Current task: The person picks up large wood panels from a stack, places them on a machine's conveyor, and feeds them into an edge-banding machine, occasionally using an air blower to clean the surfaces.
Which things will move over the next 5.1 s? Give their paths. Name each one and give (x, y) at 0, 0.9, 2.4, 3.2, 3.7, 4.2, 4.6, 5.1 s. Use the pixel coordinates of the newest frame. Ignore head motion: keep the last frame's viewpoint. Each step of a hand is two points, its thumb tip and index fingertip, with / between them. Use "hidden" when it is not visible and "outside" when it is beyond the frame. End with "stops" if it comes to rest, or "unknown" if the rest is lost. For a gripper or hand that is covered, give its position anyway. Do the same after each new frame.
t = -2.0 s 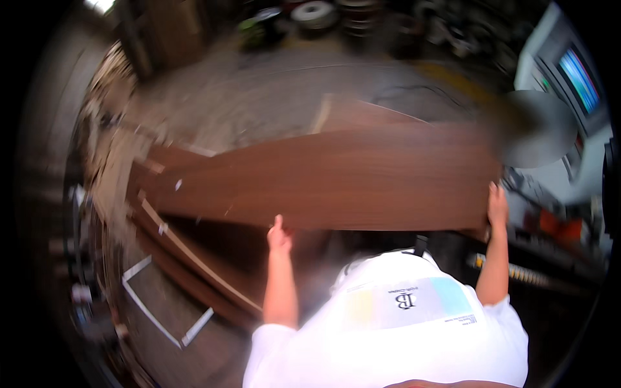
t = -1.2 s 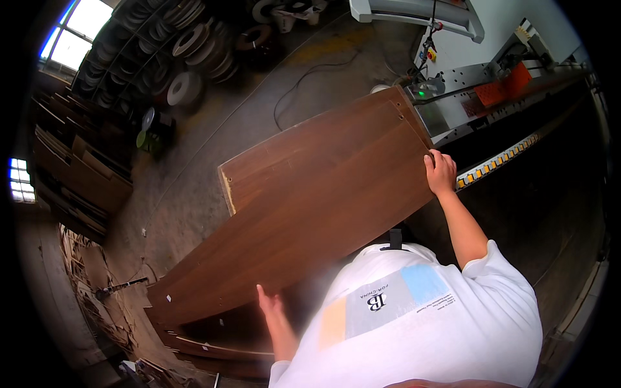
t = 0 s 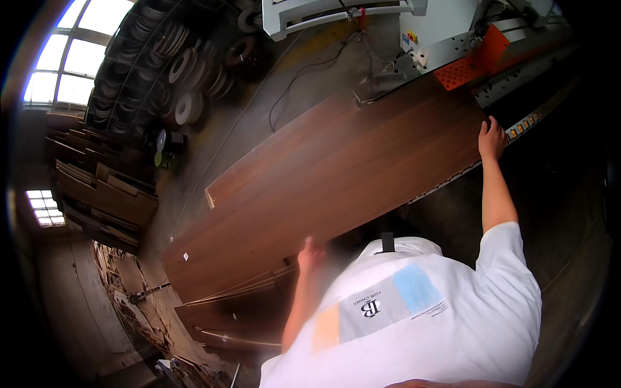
wide brown wood panel: (325, 184) (321, 189) (329, 182) (356, 170) (359, 169) (340, 180) (314, 188) (311, 189)
left hand: (309, 238)/(316, 239) (272, 251)/(281, 249) (265, 254)/(275, 251) (280, 248)/(292, 246) (315, 233)/(326, 231) (325, 234)/(337, 237) (287, 246)/(298, 247) (255, 254)/(265, 257)
right hand: (485, 124)/(492, 118) (441, 177)/(441, 192) (446, 175)/(444, 194) (469, 163)/(466, 181) (497, 143)/(493, 156) (480, 145)/(479, 162) (435, 169)/(437, 184) (398, 189)/(402, 201)

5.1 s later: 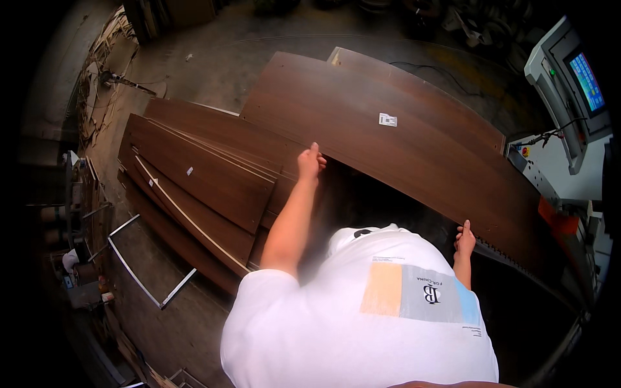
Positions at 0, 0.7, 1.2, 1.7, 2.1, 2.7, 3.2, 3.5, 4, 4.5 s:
wide brown wood panel: (432, 155) (455, 170) (484, 193) (497, 207) (510, 215) (521, 224) (526, 230) (531, 238) (536, 242) (538, 243)
left hand: (315, 143)/(319, 154) (287, 130)/(290, 142) (322, 147)/(319, 161) (356, 167)/(350, 179) (386, 182)/(379, 194) (358, 209)/(355, 210) (351, 220)/(348, 219) (392, 218)/(387, 217) (382, 219)/(378, 218) (368, 240)/(365, 240)
right hand: (467, 220)/(457, 229) (446, 209)/(438, 220) (440, 206)/(430, 217) (466, 222)/(455, 230) (484, 230)/(473, 238) (440, 209)/(430, 218) (462, 221)/(452, 229) (477, 230)/(466, 238) (496, 240)/(487, 247) (511, 250)/(503, 253)

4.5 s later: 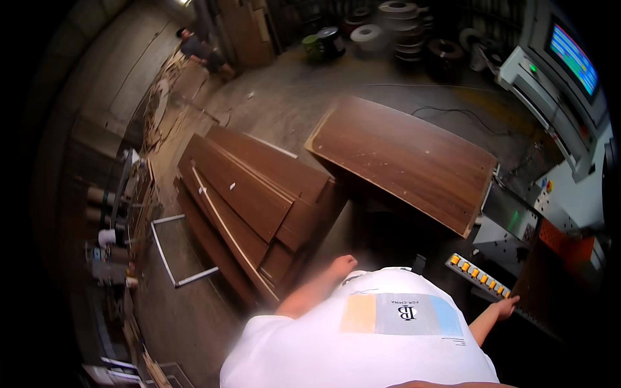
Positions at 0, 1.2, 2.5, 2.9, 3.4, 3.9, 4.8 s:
narrow brown wood strip: (222, 226) (211, 238) (192, 220) (207, 220) (204, 212) (309, 177) (393, 170)
left hand: (356, 262)/(355, 263) (283, 284)/(287, 286) (297, 238)/(309, 241) (263, 213)/(271, 214) (269, 215)/(278, 215) (327, 185)/(334, 186) (348, 159)/(336, 146)
right hand: (519, 295)/(511, 300) (397, 265)/(401, 263) (333, 253)/(338, 251) (442, 283)/(445, 278) (495, 304)/(495, 298) (505, 277)/(502, 272) (448, 213)/(450, 211)

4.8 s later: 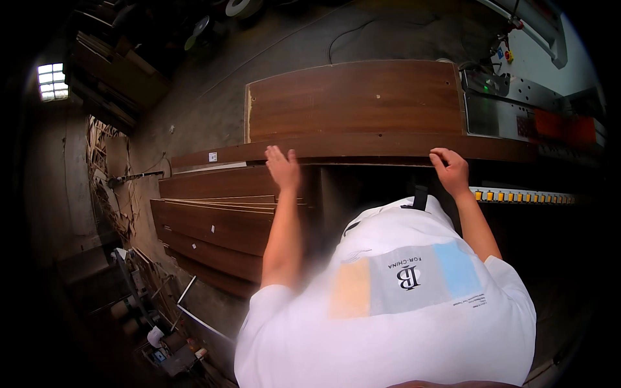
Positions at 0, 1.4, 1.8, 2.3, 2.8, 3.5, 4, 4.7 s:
narrow brown wood strip: (354, 146) (404, 145) (414, 133) (420, 109) (422, 102) (429, 102) (439, 102) (410, 103)
left hand: (297, 151)/(277, 145) (345, 159)/(349, 139) (348, 150)/(352, 132) (365, 125)/(369, 106) (348, 114)/(350, 98) (334, 115)/(333, 100) (366, 118)/(364, 116) (313, 109)/(319, 117)
right hand: (435, 156)/(436, 152) (525, 174)/(530, 175) (469, 148)/(484, 140) (459, 122)/(484, 117) (465, 118)/(492, 113) (480, 120)/(507, 117) (510, 120)/(526, 121) (453, 106)/(448, 119)

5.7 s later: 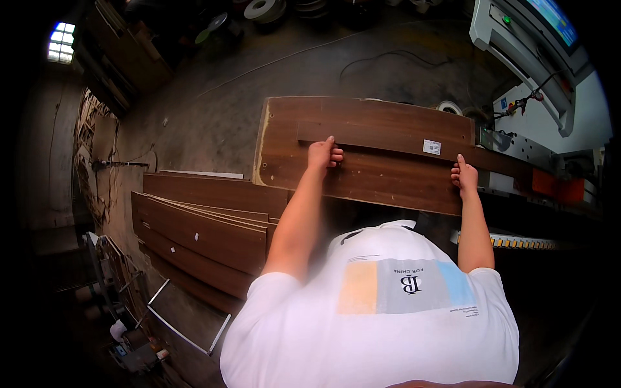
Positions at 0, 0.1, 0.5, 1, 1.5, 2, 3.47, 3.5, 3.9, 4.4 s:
narrow brown wood strip: (451, 153) (457, 156) (476, 158) (501, 165) (520, 172) (529, 174) hidden hidden hidden hidden
left hand: (332, 137)/(337, 146) (332, 137)/(337, 146) (332, 137)/(336, 145) (328, 137)/(331, 146) (327, 138)/(329, 146) (327, 137)/(329, 146) (357, 169)/(354, 174) (361, 176)/(358, 179) (409, 201)/(423, 184) (402, 188)/(404, 169)
right hand: (460, 154)/(456, 166) (460, 154)/(456, 165) (458, 155)/(454, 165) (454, 156)/(449, 166) (453, 155)/(448, 166) (454, 155)/(448, 166) (434, 175)/(431, 190) (430, 178)/(428, 194) (442, 178)/(436, 165) (425, 180)/(408, 178)

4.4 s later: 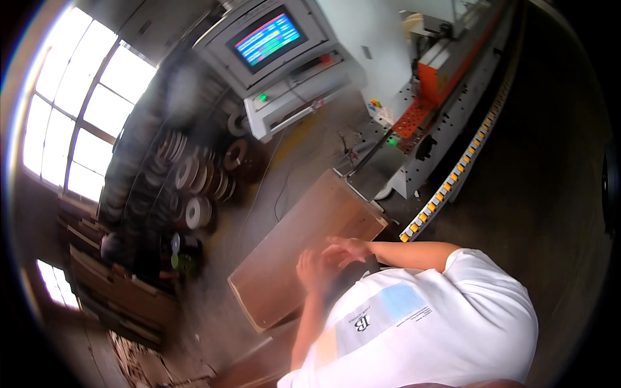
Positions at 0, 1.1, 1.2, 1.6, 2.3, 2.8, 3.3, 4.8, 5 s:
wide brown wood panel: outside outside outside outside outside outside outside outside (251, 379)
left hand: (327, 262)/(317, 252) (363, 324)/(355, 325) (368, 331)/(365, 331) (369, 321)/(369, 320) (354, 353)/(358, 351) (350, 363)/(353, 360) (353, 378)/(355, 374) (306, 367)/(308, 361) (303, 346)/(305, 340)
right hand: (328, 245)/(321, 254) (344, 231)/(351, 238) (344, 230)/(352, 236) (343, 224)/(354, 229) (318, 287)/(312, 273) (316, 297)/(305, 272) (318, 285)/(311, 262) (292, 354)/(297, 353) (288, 342)/(295, 341)

